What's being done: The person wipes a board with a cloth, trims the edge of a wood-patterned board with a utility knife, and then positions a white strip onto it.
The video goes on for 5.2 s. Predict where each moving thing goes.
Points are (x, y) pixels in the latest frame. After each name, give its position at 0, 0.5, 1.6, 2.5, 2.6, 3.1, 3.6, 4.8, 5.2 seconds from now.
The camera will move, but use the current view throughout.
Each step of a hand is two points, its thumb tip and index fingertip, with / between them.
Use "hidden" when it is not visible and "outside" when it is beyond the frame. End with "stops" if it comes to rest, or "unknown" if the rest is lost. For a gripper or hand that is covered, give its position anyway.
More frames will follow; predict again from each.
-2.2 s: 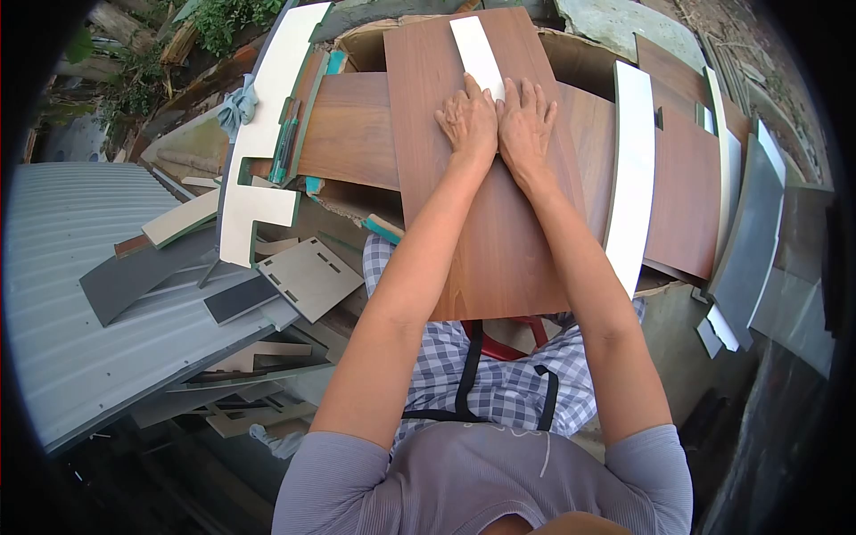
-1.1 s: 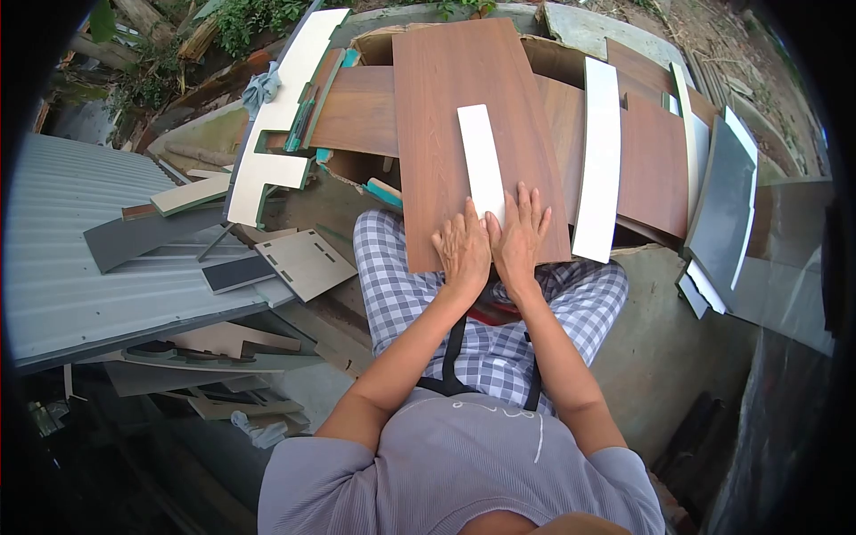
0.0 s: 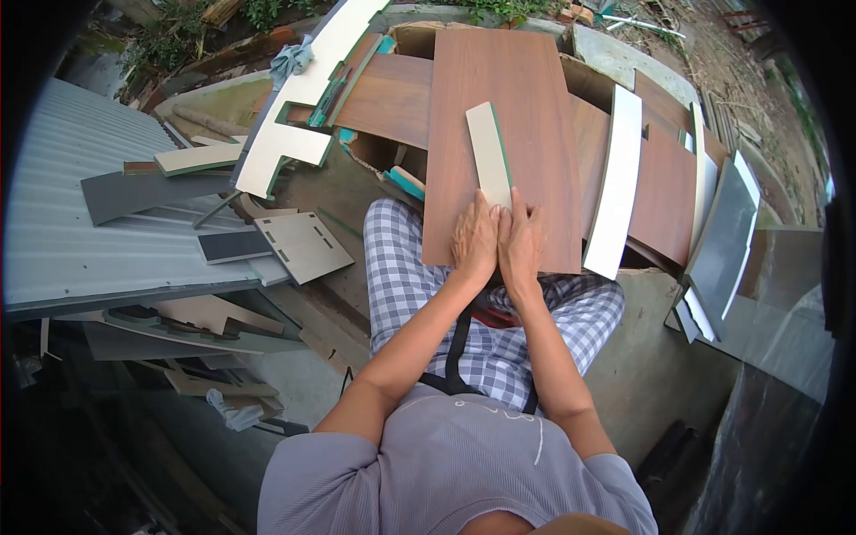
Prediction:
short white rectangular strip: (492, 175) (500, 179) (498, 83) (545, 171) (545, 163) (544, 88) (545, 79) (557, 112) (535, 77)
left hand: (501, 211)/(479, 192) (498, 214)/(482, 192) (496, 103)/(478, 89) (541, 205)/(533, 174) (542, 197)/(532, 166) (544, 113)/(532, 89) (542, 101)/(532, 79) (552, 133)/(543, 112) (531, 96)/(525, 78)
right hand: (506, 213)/(520, 195) (510, 212)/(523, 198) (504, 101)/(513, 102) (549, 209)/(554, 186) (550, 201)/(554, 178) (551, 115)/(555, 98) (551, 102)/(555, 86) (560, 135)/(565, 120) (546, 99)/(545, 83)

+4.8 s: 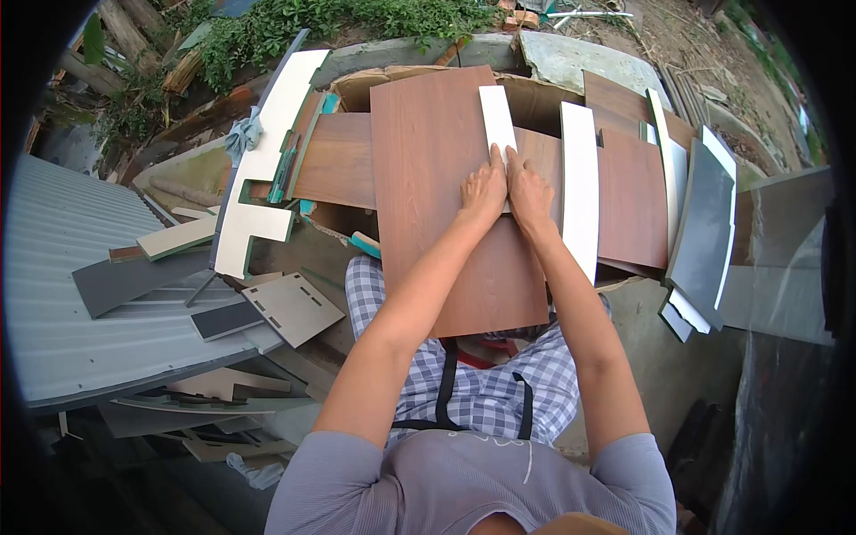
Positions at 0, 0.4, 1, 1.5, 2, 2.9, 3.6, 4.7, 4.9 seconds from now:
short white rectangular strip: (502, 144) (475, 111) (488, 246) (488, 193) (448, 123) (462, 261) (427, 121) (421, 247) (409, 183)
left hand: (500, 169)/(489, 147) (473, 133)/(465, 114) (487, 288)/(478, 254) (487, 221)/(480, 194) unknown
right hand: (509, 169)/(512, 150) (490, 133)/(486, 115) (499, 287)/(501, 262) (500, 224)/(501, 201) (463, 143)/(458, 126) (474, 297)/(472, 273) (442, 138)/(436, 123) (438, 282)/(433, 257) (424, 211)/(421, 190)

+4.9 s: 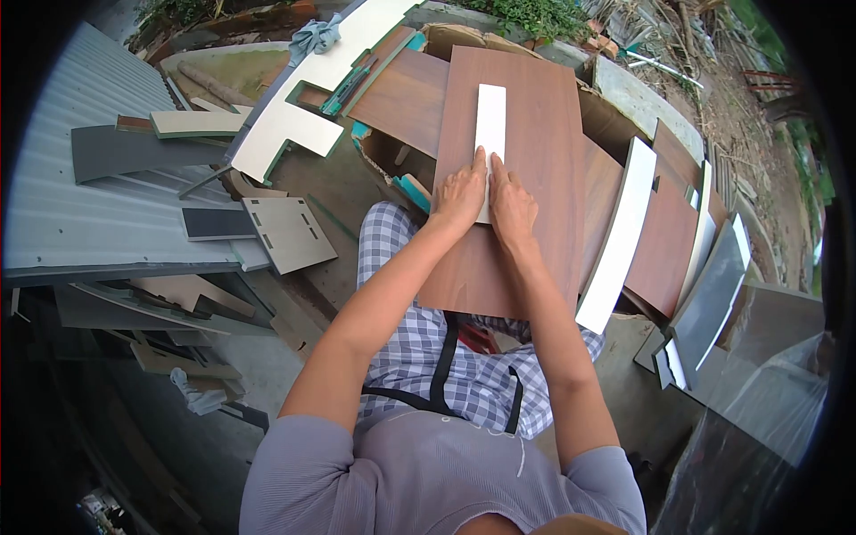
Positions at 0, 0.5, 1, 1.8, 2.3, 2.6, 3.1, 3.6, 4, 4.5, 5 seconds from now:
short white rectangular strip: (488, 148) (502, 91) (506, 226) (463, 132) (476, 90) (503, 156) (483, 249) (484, 147) (491, 101) (514, 157) (504, 215)
left hand: (481, 172)/(476, 150) (492, 109)/(489, 93) (487, 262)/(490, 232) (460, 158)/(452, 135) (473, 111)/(464, 93) (491, 186)/(490, 161) (478, 294)/(473, 262) (478, 177)/(472, 152) (488, 122)/(481, 104) (507, 188)/(503, 164) (499, 256)/(493, 225)
right hand: (493, 181)/(497, 160) (513, 117)/(510, 98) (511, 270)/(515, 241) (472, 162)/(474, 139) (489, 113)/(488, 97) (509, 195)/(508, 171) (492, 296)/(493, 269) (495, 184)/(493, 160) (498, 128)/(499, 107) (516, 202)/(517, 173) (512, 257)/(510, 233)

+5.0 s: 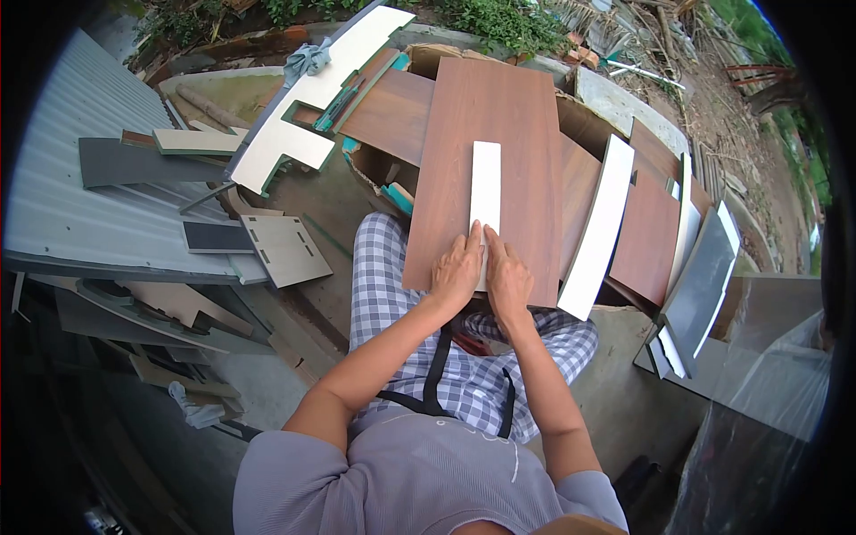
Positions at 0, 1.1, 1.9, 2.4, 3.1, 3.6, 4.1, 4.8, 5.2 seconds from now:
short white rectangular strip: (484, 213) (490, 124) (512, 184) (511, 115) (511, 179) (529, 207) (533, 127) (526, 153) (544, 229)
left hand: (481, 251)/(475, 223) (487, 145)/(483, 133) (504, 220)/(507, 195) (509, 140)/(508, 122) (504, 218)/(508, 193) (523, 246)/(526, 219) (530, 152)/(529, 136) (523, 185)/(524, 163) (544, 271)/(543, 240)
right hand: (494, 252)/(490, 229) (503, 150)/(498, 135) (522, 219)/(520, 199) (520, 139)/(518, 126) (521, 219)/(519, 196) (537, 248)/(538, 225) (538, 153)/(538, 138) (537, 185)/(536, 166) (556, 270)/(558, 247)

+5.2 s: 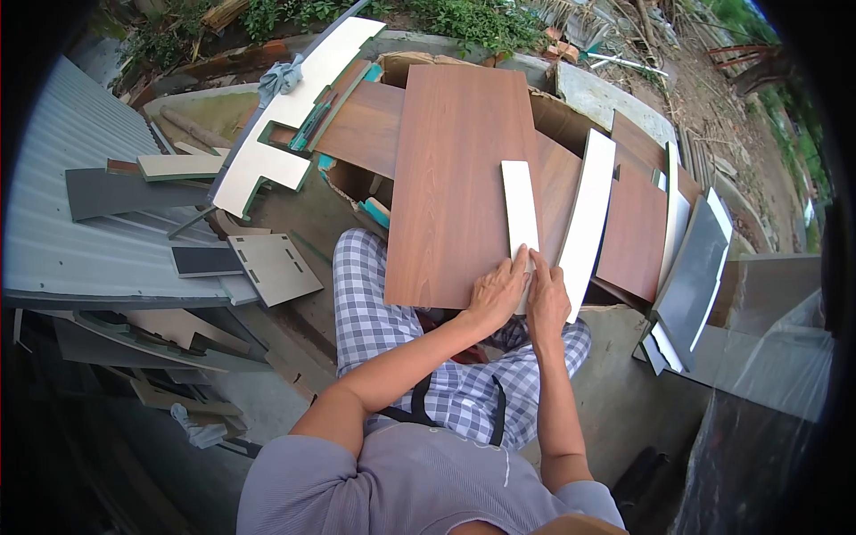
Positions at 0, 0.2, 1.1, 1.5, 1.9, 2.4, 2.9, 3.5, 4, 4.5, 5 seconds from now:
short white rectangular strip: (523, 234) (531, 207) (506, 101) (503, 155) (508, 223) (495, 150) (486, 112) (478, 208) (483, 187) (473, 121) (471, 109)
left hand: (525, 277)/(523, 246) (527, 245)/(526, 217) (506, 123)/(504, 112) (503, 187)/(499, 166) (507, 267)/(505, 236) (495, 182)/(492, 160) (485, 134)/(483, 122) (481, 250)/(476, 223) (482, 211)/(468, 184) (471, 139)/(460, 120) (471, 123)/(459, 108)
right hand: (538, 276)/(539, 252) (540, 248)/(541, 225) (517, 125)/(515, 109) (513, 192)/(513, 171) (518, 267)/(518, 245) (503, 183)/(504, 165) (493, 136)/(497, 123) (490, 248)/(503, 233) (490, 226)/(491, 206) (481, 149)/(483, 134) (479, 134)/(488, 127)

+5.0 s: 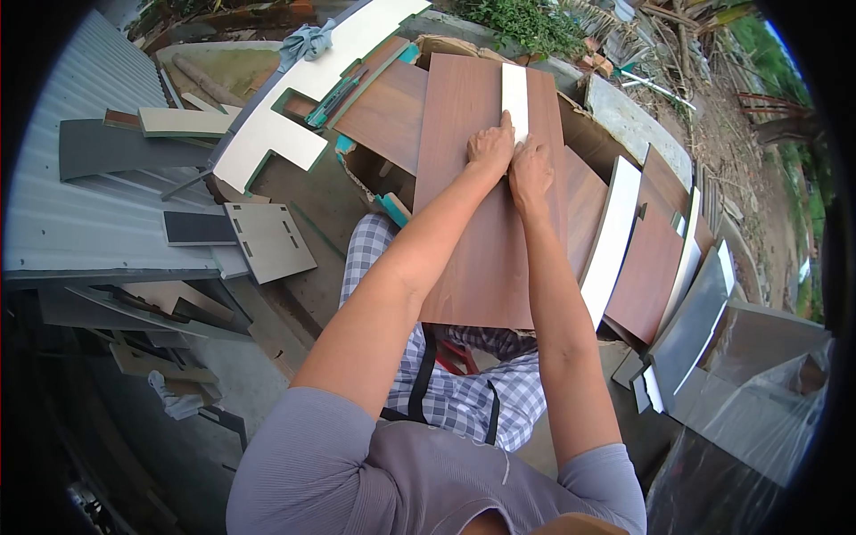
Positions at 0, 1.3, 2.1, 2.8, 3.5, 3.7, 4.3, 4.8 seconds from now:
short white rectangular strip: (515, 118) (493, 140) (491, 135) (460, 247) (476, 113) (477, 108) (475, 223) (438, 265)
left hand: (513, 133)/(502, 113) (491, 155)/(480, 132) (490, 148)/(479, 127) (458, 273)/(449, 240) (473, 125)/(466, 107) (472, 122)/(465, 105) (463, 248)/(461, 215) (428, 295)/(422, 262)
right hand: (519, 146)/(528, 140) (496, 172)/(499, 153) (496, 165)/(505, 146) (460, 292)/(466, 264) (480, 141)/(480, 121) (480, 137)/(481, 116) (472, 265)/(481, 240) (435, 312)/(445, 283)

